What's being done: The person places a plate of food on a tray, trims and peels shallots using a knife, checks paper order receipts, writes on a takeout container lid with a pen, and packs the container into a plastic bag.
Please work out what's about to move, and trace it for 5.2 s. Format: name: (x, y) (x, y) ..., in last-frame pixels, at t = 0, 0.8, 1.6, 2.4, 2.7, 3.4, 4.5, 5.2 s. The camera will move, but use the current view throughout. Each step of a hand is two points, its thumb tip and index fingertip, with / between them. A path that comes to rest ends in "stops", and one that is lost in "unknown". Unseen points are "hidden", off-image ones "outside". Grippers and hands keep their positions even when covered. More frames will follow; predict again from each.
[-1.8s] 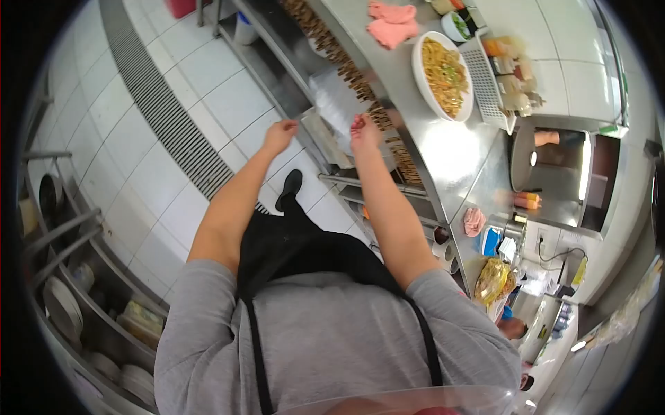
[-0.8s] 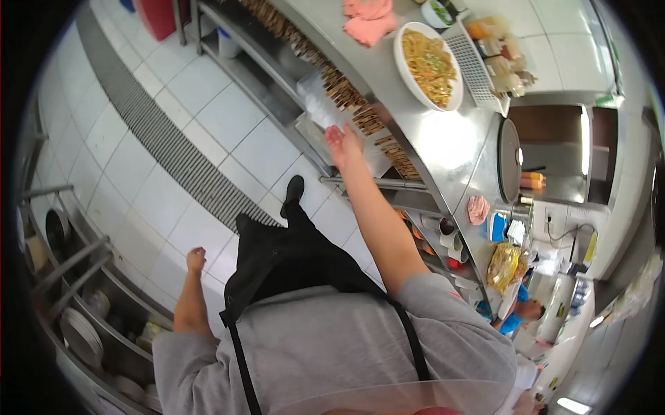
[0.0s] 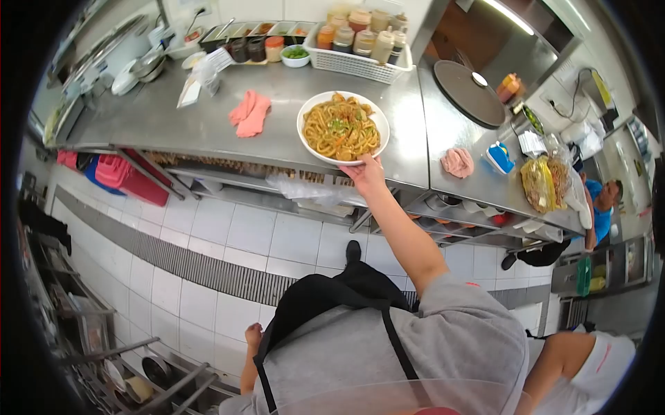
white plate of noodles: (343, 128) (476, 89) (472, 93) stops
paper order receipt: hidden outside outside outside outside hidden (530, 143) hidden
left hand: (259, 324)/(260, 323) (312, 283)/(309, 284) (326, 249)/(325, 252) (328, 276)/(320, 278) (336, 121)/(321, 109) (341, 117)/(325, 104) (333, 125)/(320, 114) (287, 178)/(282, 175)
right hand: (359, 156)/(366, 146) (488, 105)/(489, 101) (532, 10)/(543, 9) outside/(513, 2) outside (387, 10)/(376, 5) (539, 130)/(550, 133) (372, 156)/(366, 151)

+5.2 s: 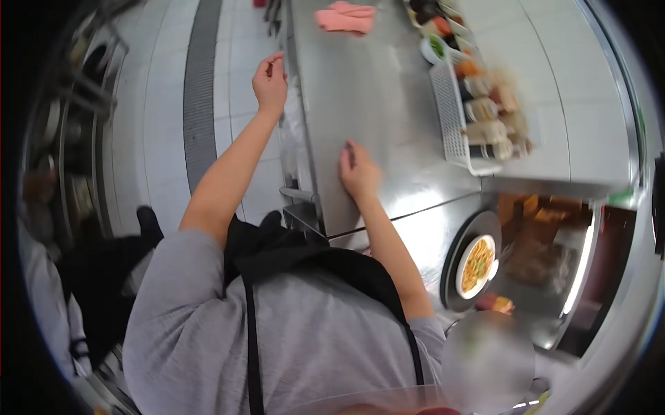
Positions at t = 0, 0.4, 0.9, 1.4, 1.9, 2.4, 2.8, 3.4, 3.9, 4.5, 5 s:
wooden clothespin: hidden hidden hidden hidden (281, 101) (336, 174) (473, 298) (480, 299) stops
left hand: (282, 67)/(285, 61) (278, 107)/(282, 111) (294, 88)/(303, 98) (299, 96)/(302, 100) (287, 87)/(286, 91) (356, 194)/(373, 170) (416, 231)/(429, 221) (359, 176)/(364, 165) (362, 102)/(366, 94) outside (365, 21)/(377, 21)
right hand: (346, 155)/(350, 146) (342, 151)/(349, 133) (343, 150)/(350, 130) (348, 151)/(354, 132) (352, 155)/(362, 139) (357, 209)/(372, 186) (483, 307)/(485, 304) (497, 308)/(492, 304) (448, 218)/(449, 213) (374, 72)/(383, 70) (397, 243)/(409, 245)

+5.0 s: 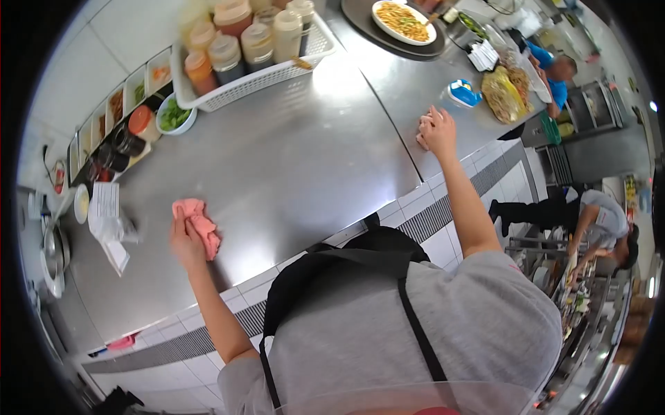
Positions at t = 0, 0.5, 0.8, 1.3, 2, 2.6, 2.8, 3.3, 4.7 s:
coral pink cloth: (198, 224) (183, 178) (181, 185) stops
pale pink crumpled cloth: (426, 133) (326, 196) (451, 153) (510, 222) (543, 144) (545, 97) stops
black-handled paring knife: hidden hidden hidden hidden (546, 84) (542, 77) (532, 72) (544, 77) (540, 89)
small purple shallot: hidden hidden hidden hidden (525, 74) (525, 74) (524, 73) (537, 83) (540, 93)
left hand: (188, 220)/(180, 205) (201, 172)/(186, 158) (377, 158)/(375, 136) (531, 174)/(534, 166) (548, 123)/(550, 120) (535, 82)/(532, 78) (526, 74)/(522, 73) (539, 83)/(535, 79) (543, 95)/(537, 87)
right hand: (418, 126)/(419, 115) (350, 210)/(338, 200) (454, 166)/(453, 162) (515, 222)/(514, 223) (546, 144)/(545, 145) (528, 72)/(526, 69) (520, 72)/(517, 69) (533, 74)/(531, 68) (538, 91)/(532, 87)

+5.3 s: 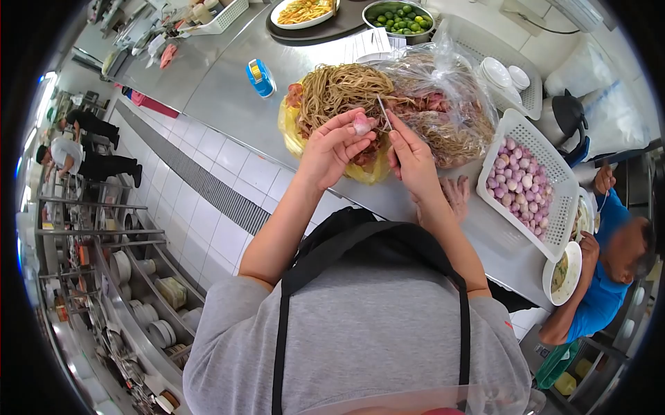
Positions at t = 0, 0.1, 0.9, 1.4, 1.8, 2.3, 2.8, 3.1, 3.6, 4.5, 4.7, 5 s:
black-handled paring knife: (388, 123) (395, 123) (383, 133) (388, 143) (400, 138) (365, 138) (368, 140) (377, 132) (366, 134) (376, 145) (376, 147) (387, 146)
small purple shallot: (362, 124) (358, 123) (357, 116) (352, 121) (345, 118) (349, 121) (353, 125) (355, 129) (342, 121) (354, 119) (350, 122) (341, 119)
left hand: (352, 126)/(360, 111) (350, 125)/(358, 111) (346, 119)/(352, 102) (344, 122)/(353, 105) (334, 119)/(344, 103) (347, 127)/(349, 108) (353, 131)/(358, 113) (351, 133)/(355, 113) (341, 127)/(344, 109) (349, 125)/(352, 105) (345, 123)/(348, 107) (331, 123)/(337, 104)
right hand: (393, 134)/(388, 114) (396, 133)/(392, 112) (384, 138)/(380, 113) (387, 137)/(380, 115) (397, 133)/(394, 111) (370, 151)/(367, 117) (374, 151)/(368, 122) (382, 142)/(373, 120) (373, 147)/(366, 122) (379, 139)/(365, 120) (380, 138)/(366, 119) (390, 134)/(380, 116)

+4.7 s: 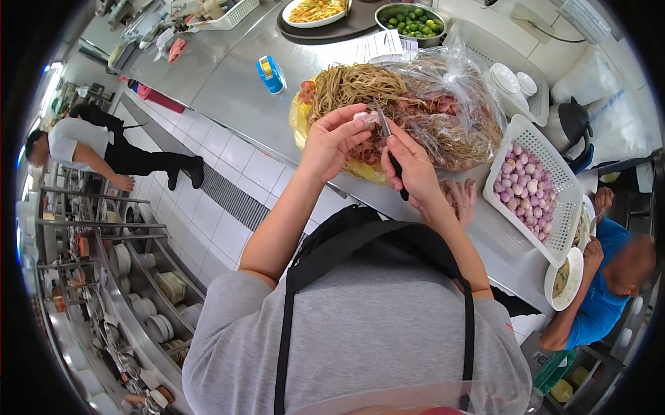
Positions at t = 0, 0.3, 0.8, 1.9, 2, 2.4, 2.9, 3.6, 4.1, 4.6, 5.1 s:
black-handled paring knife: (390, 146) (400, 145) (383, 144) (381, 143) (376, 138) (369, 127) (380, 130) (386, 165) (383, 165) (398, 157) (375, 152)
small purple shallot: (364, 120) (354, 118) (358, 116) (351, 114) (352, 113) (354, 115) (350, 122) hidden hidden hidden hidden
small pale shallot: hidden hidden hidden hidden hidden hidden hidden hidden (420, 102) (360, 98) (355, 121)
left hand: (359, 122)/(362, 105) (345, 121)/(351, 102) (358, 126)/(352, 109) (340, 116)/(349, 104) (342, 115)/(349, 104) (349, 118)/(353, 109) (344, 122)/(357, 109) (404, 100)/(406, 98) (400, 111)/(407, 104) (364, 109)/(363, 91) (359, 133)/(357, 111)
right hand: (393, 137)/(380, 119) (403, 134)/(393, 116) (385, 137)/(376, 115) (381, 136)/(373, 113) (377, 138)/(370, 115) (375, 140)/(368, 113) (385, 139)/(380, 115) (382, 177)/(391, 149) (379, 178)/(387, 149) (399, 147)/(385, 127) (375, 130)/(361, 124)

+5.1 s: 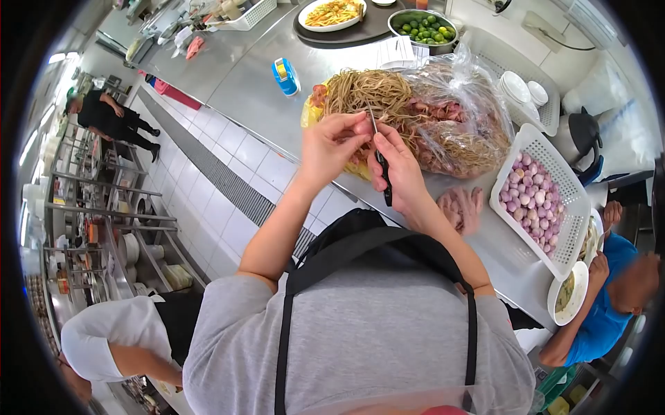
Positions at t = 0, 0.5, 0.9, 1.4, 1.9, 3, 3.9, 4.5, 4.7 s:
black-handled paring knife: (380, 156) (375, 144) (376, 149) (372, 145) (379, 135) (382, 122) (379, 127) (389, 130) (374, 121)
small pale shallot: (362, 124) (354, 116) (338, 107) (353, 107) (360, 110) (354, 109) (366, 115) (350, 113) (351, 111)
left hand: (366, 137)/(364, 115) (352, 116)/(353, 97) (332, 112)/(336, 97) (353, 113)/(348, 95) (351, 112)/(358, 97) (352, 115)/(352, 99) (367, 124)/(364, 104) (344, 118)/(353, 100) (354, 120)/(354, 101)
right hand: (381, 134)/(368, 128) (375, 129)/(366, 124) (376, 128)/(364, 125) (370, 134)/(365, 110) (384, 118)/(377, 123) (385, 131)/(390, 106) (384, 135)/(377, 111) (388, 130)/(380, 112) (379, 130)/(379, 110)

